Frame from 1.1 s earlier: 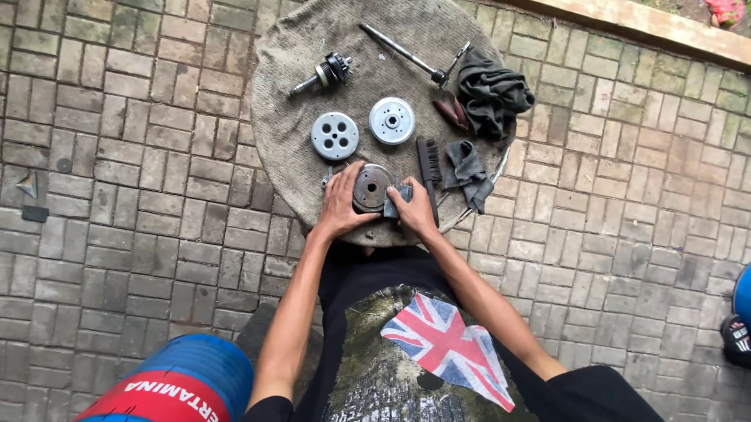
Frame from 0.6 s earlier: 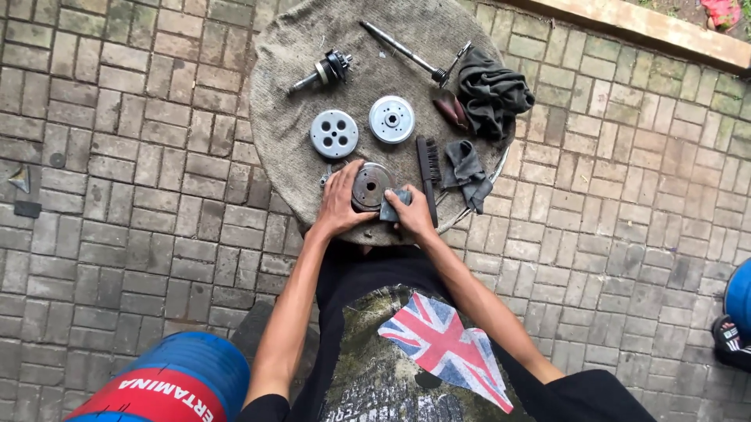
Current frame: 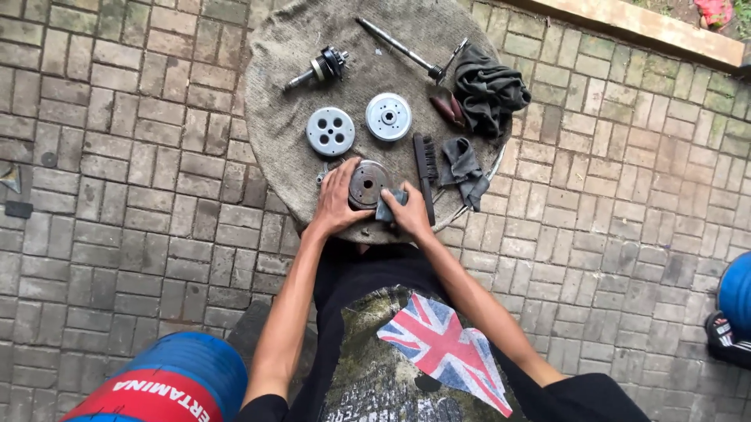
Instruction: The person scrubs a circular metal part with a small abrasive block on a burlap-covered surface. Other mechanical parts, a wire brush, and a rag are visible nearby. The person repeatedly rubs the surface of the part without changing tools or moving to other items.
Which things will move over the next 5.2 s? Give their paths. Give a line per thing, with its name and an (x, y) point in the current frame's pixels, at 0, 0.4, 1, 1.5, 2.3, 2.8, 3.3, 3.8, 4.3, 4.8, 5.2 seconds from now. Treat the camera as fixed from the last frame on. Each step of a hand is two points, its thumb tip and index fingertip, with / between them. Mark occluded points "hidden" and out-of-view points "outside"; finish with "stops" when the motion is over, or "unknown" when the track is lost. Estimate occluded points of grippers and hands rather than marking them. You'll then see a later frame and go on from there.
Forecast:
small blue-gray abrasive block: (390, 205) (389, 189) (389, 198) (390, 200) (390, 184) (389, 183) (390, 188) (389, 183) (391, 180) (388, 180) (387, 170)
right hand: (386, 190)/(398, 198) (380, 178)/(396, 181) (379, 189)/(396, 189) (380, 191)/(396, 191) (378, 176)/(393, 176) (378, 177)/(392, 176) (379, 179)/(394, 179) (378, 175)/(394, 174) (379, 174)/(394, 173) (378, 173)/(395, 172) (375, 162)/(391, 164)

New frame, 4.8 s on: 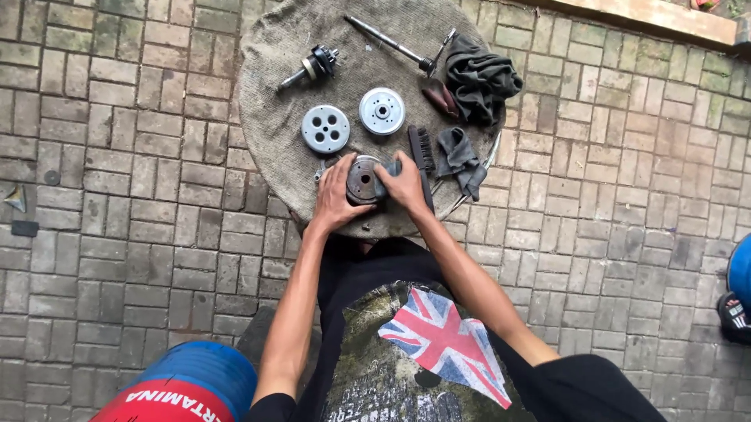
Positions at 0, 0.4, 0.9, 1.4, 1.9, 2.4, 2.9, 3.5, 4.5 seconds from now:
small blue-gray abrasive block: (386, 175) (384, 165) (384, 165) (383, 165) (383, 162) (416, 211) (414, 220) (404, 198) (388, 172)
right hand: (376, 167)/(392, 166) (371, 157)/(388, 159) (371, 158)/(388, 158) (370, 159)/(387, 159) (371, 153)/(388, 154) (398, 207)/(406, 202) (400, 219)/(401, 197) (395, 192)/(399, 180) (371, 169)/(390, 161)

